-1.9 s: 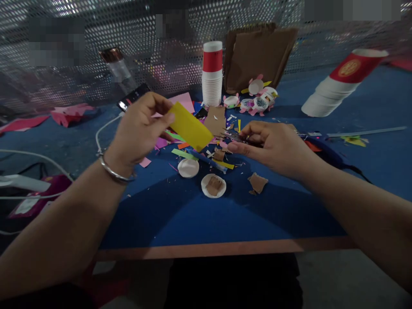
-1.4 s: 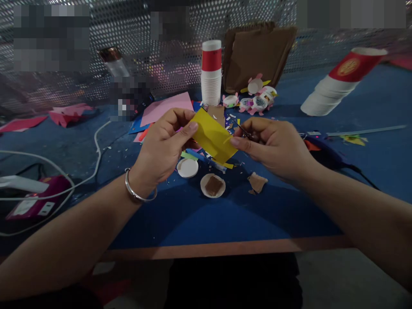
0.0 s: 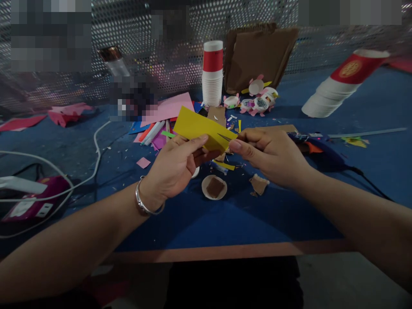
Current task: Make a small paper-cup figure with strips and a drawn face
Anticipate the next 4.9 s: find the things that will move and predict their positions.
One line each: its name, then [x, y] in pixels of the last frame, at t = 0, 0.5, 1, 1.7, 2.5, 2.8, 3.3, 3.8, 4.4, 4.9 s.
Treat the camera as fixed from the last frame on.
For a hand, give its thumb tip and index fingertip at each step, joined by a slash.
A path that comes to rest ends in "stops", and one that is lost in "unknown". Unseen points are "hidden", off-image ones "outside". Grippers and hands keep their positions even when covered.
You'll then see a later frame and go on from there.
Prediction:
yellow paper sheet: [203, 130] [205, 130] [206, 130] [209, 137] [216, 145] [217, 145] [223, 157] [225, 153] [232, 163] [234, 166]
small dark thread snips: [230, 138] [230, 140] [231, 140] [230, 142] [229, 144] [230, 144] [226, 148] [227, 146] [225, 150] [226, 150]
left hand: [214, 135]/[215, 130] [215, 136]/[218, 132] [216, 136]/[221, 136] [227, 141]/[227, 144] [223, 141]/[216, 137] [224, 143]/[217, 138] [234, 153]/[226, 150] [224, 147]/[221, 144] [238, 162]/[228, 159] [241, 162]/[228, 166]
right hand: [221, 143]/[238, 159] [221, 144]/[241, 159] [220, 145]/[249, 161] [226, 146]/[242, 164] [225, 148]/[238, 165] [226, 148]/[237, 163] [223, 152]/[233, 167] [222, 151]/[237, 166] [220, 155]/[239, 169] [219, 155]/[241, 170]

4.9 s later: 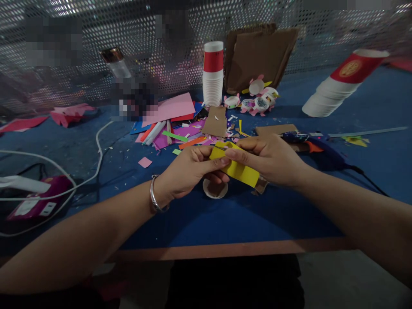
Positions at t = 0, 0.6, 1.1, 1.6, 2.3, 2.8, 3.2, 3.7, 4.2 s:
yellow paper sheet: [235, 165] [236, 164] [204, 144] [194, 145] [176, 146] stops
narrow yellow paper strip: hidden hidden [226, 132] [236, 156] [228, 161] [229, 156] [220, 137] [224, 156] [230, 170]
small dark thread snips: [227, 149] [230, 145] [232, 142] [237, 153] [234, 157] [234, 152] [230, 143] [245, 138] [230, 139]
left hand: [241, 161]/[229, 165] [242, 164]/[229, 165] [200, 146]/[198, 136] [220, 154]/[223, 140] [214, 163]/[224, 161] [210, 159]/[213, 151] [208, 154]/[204, 143] [237, 178]/[224, 165] [247, 174]/[231, 176]
right hand: [220, 154]/[241, 169] [219, 153]/[231, 168] [227, 140]/[241, 159] [218, 159]/[239, 167] [219, 166]/[227, 166] [221, 160]/[243, 163] [221, 148]/[239, 155] [222, 150]/[235, 153] [228, 146]/[239, 161]

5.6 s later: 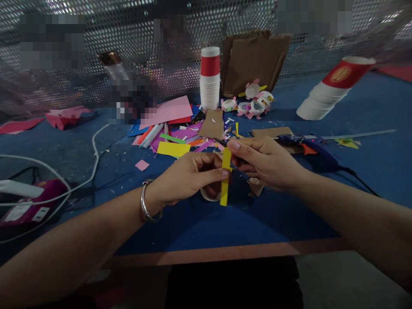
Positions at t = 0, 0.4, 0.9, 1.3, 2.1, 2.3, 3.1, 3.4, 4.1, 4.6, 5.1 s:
narrow yellow paper strip: [225, 176] [210, 168] [207, 168] [207, 169] [214, 170] [215, 176] [219, 169] [222, 172] [224, 174] [217, 174] [215, 178]
small dark thread snips: [227, 145] [230, 144] [228, 149] [228, 149] [243, 136] [238, 139] [227, 147] [228, 150] [226, 146] [228, 151] [227, 150]
left hand: [240, 179]/[228, 180] [224, 170]/[214, 173] [231, 176]/[214, 176] [228, 176]/[214, 178] [232, 170]/[221, 173] [236, 171]/[224, 176] [241, 162]/[224, 168] [241, 165]/[225, 171] [241, 161]/[226, 173] [236, 164]/[222, 173] [237, 170]/[222, 178]
right hand: [225, 142]/[238, 165] [225, 140]/[238, 164] [225, 145]/[236, 167] [224, 146]/[242, 169] [223, 151]/[231, 149] [222, 154]/[234, 156] [225, 143]/[237, 166] [226, 142]/[239, 167] [221, 144]/[243, 167] [225, 145]/[241, 167] [224, 146]/[243, 168]

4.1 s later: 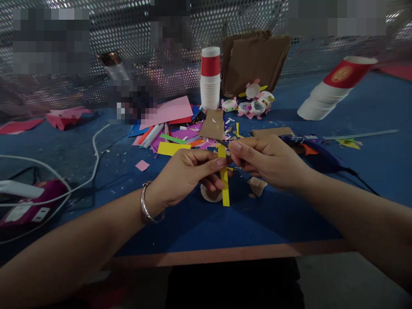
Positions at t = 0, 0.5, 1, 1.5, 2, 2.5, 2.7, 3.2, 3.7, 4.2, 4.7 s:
narrow yellow paper strip: [224, 175] [218, 174] [215, 179] [194, 148] [184, 144] [187, 175] [185, 173] [185, 165] [205, 163] [216, 173] [205, 172]
small dark thread snips: [226, 147] [228, 151] [227, 151] [231, 156] [236, 160] hidden hidden hidden hidden hidden hidden
blue pen: hidden hidden hidden [208, 165] [208, 165] [208, 165] [203, 162] [207, 152] [217, 158] [240, 171] [257, 186]
left hand: [242, 162]/[226, 174] [236, 165]/[222, 174] [238, 171]/[222, 179] [201, 136]/[199, 139] [189, 126]/[187, 134] [194, 162]/[188, 164] [191, 160]/[186, 163] [191, 152]/[186, 160] [199, 143]/[195, 150] [208, 149]/[203, 155] [212, 156]/[202, 162]
right hand: [221, 145]/[244, 168] [226, 145]/[241, 168] [224, 147]/[243, 168] [228, 154]/[247, 163] [233, 162]/[243, 161] [219, 164]/[227, 165] [212, 166]/[216, 165] [219, 162]/[229, 164] [220, 160]/[217, 168] [221, 171]/[201, 162] [228, 179]/[213, 174]

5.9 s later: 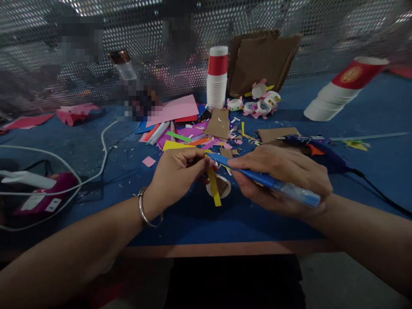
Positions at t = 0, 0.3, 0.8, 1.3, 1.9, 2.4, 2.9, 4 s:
narrow yellow paper strip: [213, 179] [213, 179] [213, 179] [217, 179] [218, 181] [218, 183] [213, 176] [203, 159]
blue pen: [264, 179] [264, 178] [272, 179] [267, 179] [268, 180] [266, 182] [273, 176] [228, 167]
left hand: [220, 162]/[216, 168] [227, 162]/[216, 169] [223, 160]/[215, 167] [228, 166]/[214, 171] [229, 167]/[216, 169] [222, 166]/[215, 172] [225, 163]/[213, 168] [204, 147]/[203, 155]
right hand: [234, 174]/[223, 176] [234, 175]/[225, 175] [238, 172]/[227, 174] [237, 172]/[229, 173] [236, 174]/[228, 175] [237, 172]/[226, 176] [239, 169]/[235, 167] [238, 159]/[226, 160]

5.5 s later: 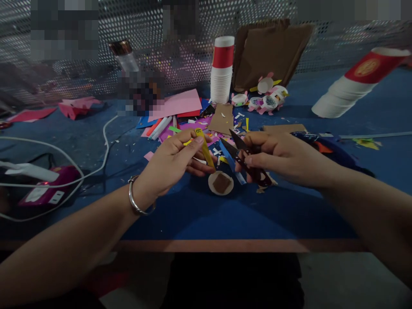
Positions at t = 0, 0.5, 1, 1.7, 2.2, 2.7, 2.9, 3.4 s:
narrow yellow paper strip: [207, 151] [204, 152] [207, 154] [210, 163] [208, 150] [208, 150] [208, 150] hidden
small dark thread snips: [243, 154] [230, 150] [226, 159] [224, 162] [225, 153] [230, 143] [230, 141] [231, 148]
left hand: [208, 136]/[208, 145] [210, 138]/[205, 149] [214, 144]/[211, 155] [225, 150]/[218, 160] [219, 139]/[212, 155] [211, 139]/[211, 144] [213, 150]/[213, 136] [211, 143]/[204, 140]
right hand: [237, 164]/[243, 163] [223, 153]/[233, 154] [216, 165]/[225, 171] [215, 170]/[227, 180] [219, 158]/[230, 166] [226, 146]/[236, 156] [226, 144]/[235, 157] [220, 152]/[232, 159]

